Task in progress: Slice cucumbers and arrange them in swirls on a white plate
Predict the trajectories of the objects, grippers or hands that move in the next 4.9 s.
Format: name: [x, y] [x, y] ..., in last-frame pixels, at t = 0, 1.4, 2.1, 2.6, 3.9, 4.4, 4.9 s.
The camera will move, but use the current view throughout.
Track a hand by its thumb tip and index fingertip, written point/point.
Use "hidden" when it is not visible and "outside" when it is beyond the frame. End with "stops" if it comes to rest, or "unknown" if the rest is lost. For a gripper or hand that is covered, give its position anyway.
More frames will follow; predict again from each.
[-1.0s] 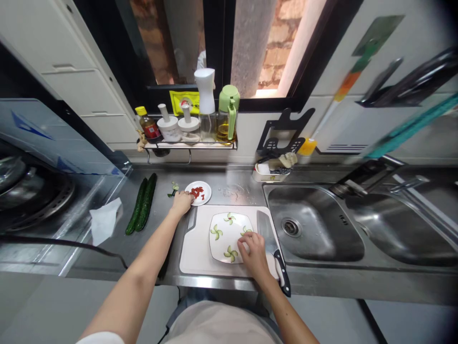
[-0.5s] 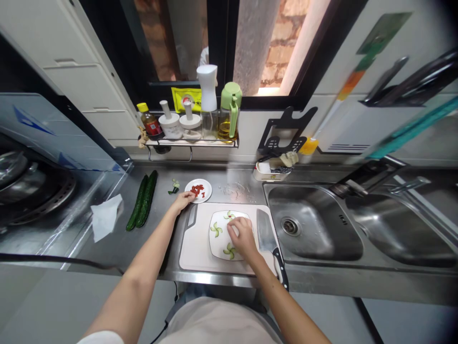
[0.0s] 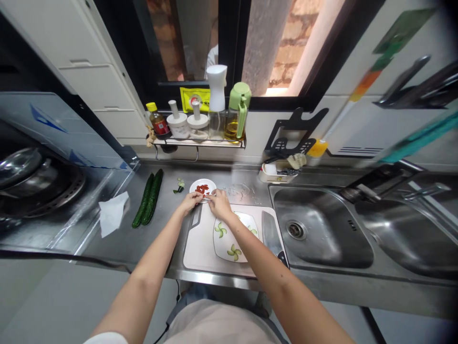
small red chili piece: [204, 196] [203, 195] [213, 192] [220, 198] [249, 219] [250, 233] [250, 233]
left hand: [206, 196]/[203, 197] [204, 194]/[202, 195] [206, 192]/[204, 194] [217, 198]/[218, 199] [240, 218]/[240, 218] [243, 231]/[244, 229] [244, 231]/[244, 230]
right hand: [209, 201]/[204, 196] [209, 195]/[207, 195] [215, 193]/[211, 191] [222, 201]/[221, 200] [252, 220]/[251, 222] [253, 232]/[253, 234] [252, 232]/[251, 233]

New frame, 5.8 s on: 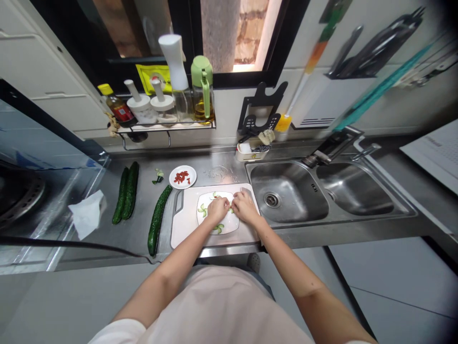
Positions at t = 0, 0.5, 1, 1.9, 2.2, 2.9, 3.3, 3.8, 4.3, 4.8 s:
left hand: [228, 205]/[228, 205] [228, 205]/[228, 205] [228, 205]/[228, 206] [228, 204]/[227, 204] [227, 203]/[227, 203] [188, 187]/[188, 187] [177, 184]/[177, 184] [178, 181]/[178, 181] [184, 177]/[184, 177] [191, 179]/[191, 179]
right hand: [233, 205]/[233, 207] [234, 204]/[233, 205] [233, 205]/[233, 204] [234, 204]/[233, 204] [232, 204]/[232, 205] [234, 212]/[232, 213] [232, 211]/[231, 212] [227, 219]/[225, 220] stops

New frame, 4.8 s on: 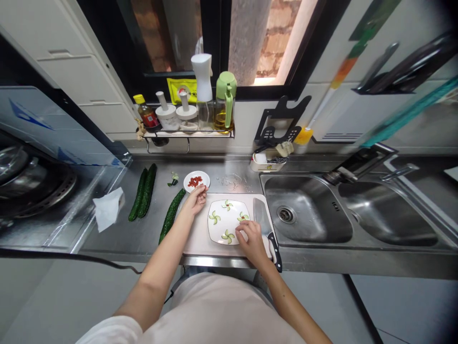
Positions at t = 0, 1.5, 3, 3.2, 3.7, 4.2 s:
small red chili piece: [205, 188] [227, 220] [227, 236] stops
left hand: [205, 186]/[205, 186] [226, 223]/[228, 216] [223, 233]/[224, 231] stops
right hand: [238, 230]/[235, 232] [231, 223]/[229, 224] [230, 234]/[230, 237] stops

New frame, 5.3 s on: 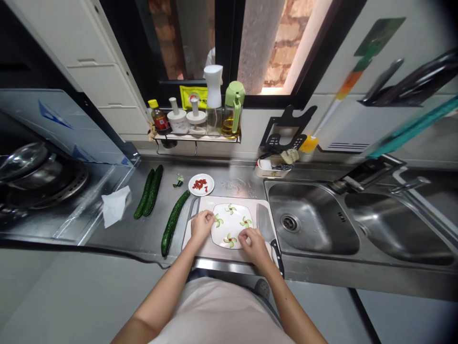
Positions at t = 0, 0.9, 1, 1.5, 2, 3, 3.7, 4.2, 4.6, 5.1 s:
small red chili piece: hidden hidden hidden hidden [204, 186] [226, 219] [224, 231] [222, 232] [223, 217] [218, 218]
left hand: [213, 217]/[213, 216] [204, 187]/[206, 186] [204, 187]/[205, 186] [205, 186]/[205, 187] [205, 184]/[205, 184] [227, 217]/[226, 219] [225, 230]/[223, 233] [222, 230]/[222, 233] [208, 213]/[209, 214] [212, 216]/[213, 214]
right hand: [240, 235]/[240, 240] [241, 234]/[239, 239] [239, 235]/[238, 239] [239, 233]/[238, 237] [236, 231]/[235, 236] [229, 221]/[227, 220] [227, 231]/[225, 234] [224, 231]/[223, 235] [225, 218]/[224, 220] [220, 217]/[219, 220]

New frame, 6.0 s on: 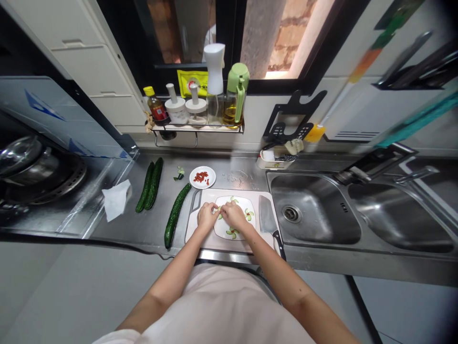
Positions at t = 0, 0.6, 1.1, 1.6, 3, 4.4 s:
left hand: [218, 210]/[217, 208] [218, 211]/[216, 208] [215, 211]/[217, 209] [212, 211]/[216, 209] [219, 229]/[215, 220] [213, 234]/[206, 217]
right hand: [224, 211]/[222, 213] [224, 211]/[223, 213] [226, 211]/[225, 213] [242, 212]/[239, 214] [253, 230]/[253, 221] [259, 233]/[262, 221]

